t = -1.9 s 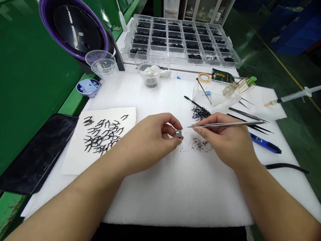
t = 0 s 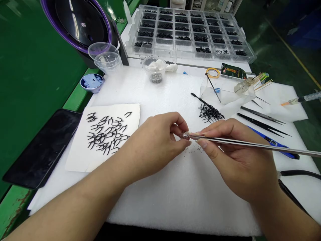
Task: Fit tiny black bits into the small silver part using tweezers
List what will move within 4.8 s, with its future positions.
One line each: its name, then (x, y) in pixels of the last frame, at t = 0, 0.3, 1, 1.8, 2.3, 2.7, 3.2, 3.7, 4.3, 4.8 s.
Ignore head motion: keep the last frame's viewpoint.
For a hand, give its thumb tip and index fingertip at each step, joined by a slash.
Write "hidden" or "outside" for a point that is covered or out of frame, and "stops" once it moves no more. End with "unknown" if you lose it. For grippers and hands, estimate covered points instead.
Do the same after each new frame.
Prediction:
long silver tweezers: (253, 145) (253, 144) (256, 152) (258, 152) (265, 133) (228, 131) (230, 129) (265, 140) (240, 156) (237, 165)
small silver part with recesses: (185, 136) (185, 136) (185, 134) (187, 133) (187, 132) (180, 133) (180, 131) (183, 129) stops
left hand: (191, 139)/(186, 137) (190, 139)/(186, 137) (191, 139)/(190, 136) (193, 132)/(191, 136) (191, 129)/(188, 130) (187, 124)/(184, 122) (187, 130)/(187, 129) (191, 131)/(190, 126) (196, 130)/(190, 127) (192, 127)/(189, 127)
right hand: (199, 144)/(202, 140) (199, 143)/(203, 139) (200, 145)/(202, 140) (201, 146)/(204, 141) (208, 132)/(212, 128) (200, 132)/(200, 129) (200, 132)/(202, 130) (206, 137)/(211, 132) (197, 152)/(197, 151) (197, 154)/(192, 157)

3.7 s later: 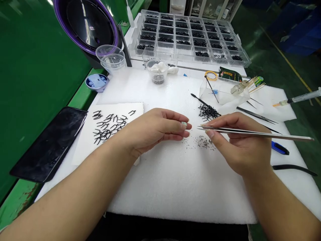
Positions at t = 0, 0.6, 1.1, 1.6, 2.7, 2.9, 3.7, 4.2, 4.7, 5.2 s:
long silver tweezers: (256, 133) (235, 148) (232, 156) (231, 155) (230, 128) (230, 129) (299, 163) (282, 190) (270, 179) (271, 184)
small silver part with recesses: (184, 125) (184, 126) (185, 125) hidden hidden hidden (176, 160) (186, 162) stops
left hand: (192, 127)/(190, 123) (196, 126)/(190, 124) (193, 123)/(190, 124) (194, 123)/(190, 125) (180, 137)/(189, 139) (185, 157)/(186, 157) (175, 162)/(178, 154) (180, 168)/(187, 155) (184, 169)/(189, 158) (184, 168)/(188, 160)
right hand: (205, 133)/(209, 128) (197, 146)/(197, 144) (197, 148)/(193, 150) (198, 148)/(193, 151) (203, 134)/(202, 132) (204, 134)/(204, 133) (250, 156)/(251, 146) (242, 167)/(243, 149) (237, 157)/(235, 151) (232, 162)/(233, 159)

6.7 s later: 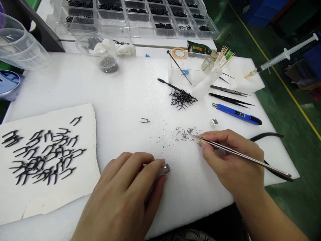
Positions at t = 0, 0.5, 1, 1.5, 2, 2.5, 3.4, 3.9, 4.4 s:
long silver tweezers: (240, 155) (239, 153) (246, 159) (246, 191) (244, 191) (243, 192) (241, 204) (240, 201) (239, 201)
small silver part with recesses: (165, 169) (166, 168) (168, 168) (175, 167) hidden hidden (175, 169) stops
left hand: (160, 175)/(165, 164) (161, 176)/(166, 165) (164, 172)/(168, 165) (171, 170)/(173, 166) (171, 173)/(179, 162) (172, 173)/(181, 161) (171, 175)/(183, 162) (173, 171)/(182, 161) (172, 171)/(181, 161)
right hand: (204, 143)/(203, 140) (203, 143)/(201, 139) (207, 147)/(206, 144) (199, 178)/(198, 178) (199, 178)/(196, 177) (198, 178)/(195, 176) (197, 182)/(193, 186) stops

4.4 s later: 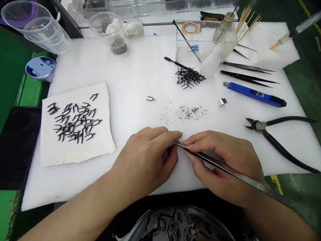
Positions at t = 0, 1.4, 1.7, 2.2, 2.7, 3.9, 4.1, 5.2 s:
long silver tweezers: (235, 173) (251, 129) (250, 129) (259, 143) (250, 154) (240, 154) stops
left hand: (172, 145)/(182, 137) (171, 142)/(173, 132) (171, 141)/(170, 136) (171, 143)/(174, 138) (175, 146)/(177, 142) stops
right hand: (195, 155)/(190, 154) (208, 125)/(208, 120) (207, 125)/(207, 121) (208, 136)/(207, 133) (203, 150)/(203, 148) (198, 149)/(193, 146) (198, 149)/(193, 146) (196, 151)/(192, 145)

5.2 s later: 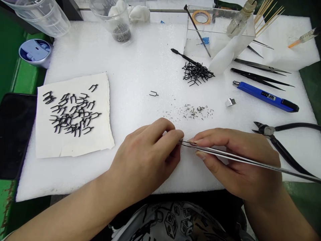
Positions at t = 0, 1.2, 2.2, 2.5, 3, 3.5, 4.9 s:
long silver tweezers: (251, 162) (249, 179) (265, 157) (263, 136) (251, 129) (248, 128) (244, 158)
left hand: (175, 143)/(179, 140) (174, 141)/(185, 140) (173, 144)/(184, 136) (177, 144)/(177, 132) (175, 142)/(173, 135) (172, 143)/(175, 137) (174, 141)/(178, 137)
right hand: (200, 153)/(196, 148) (204, 155)/(191, 160) (208, 146)/(206, 141) (207, 130)/(207, 122) (200, 125)/(200, 120) (199, 126)/(198, 120) (199, 153)/(195, 146)

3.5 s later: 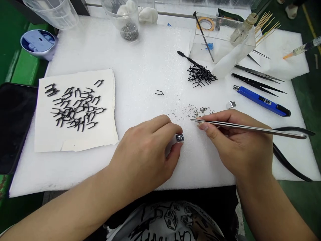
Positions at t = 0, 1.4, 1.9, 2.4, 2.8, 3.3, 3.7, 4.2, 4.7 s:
long silver tweezers: (248, 128) (246, 154) (244, 153) (245, 153) (247, 157) (244, 170) (245, 173) (262, 165) outside
right hand: (202, 125)/(202, 120) (202, 151)/(200, 143) (200, 149)/(199, 142) (200, 148)/(198, 142) (200, 150)/(196, 143) (198, 152)/(192, 148) (200, 155)/(193, 151) (212, 156)/(212, 152) (301, 135)/(283, 111)

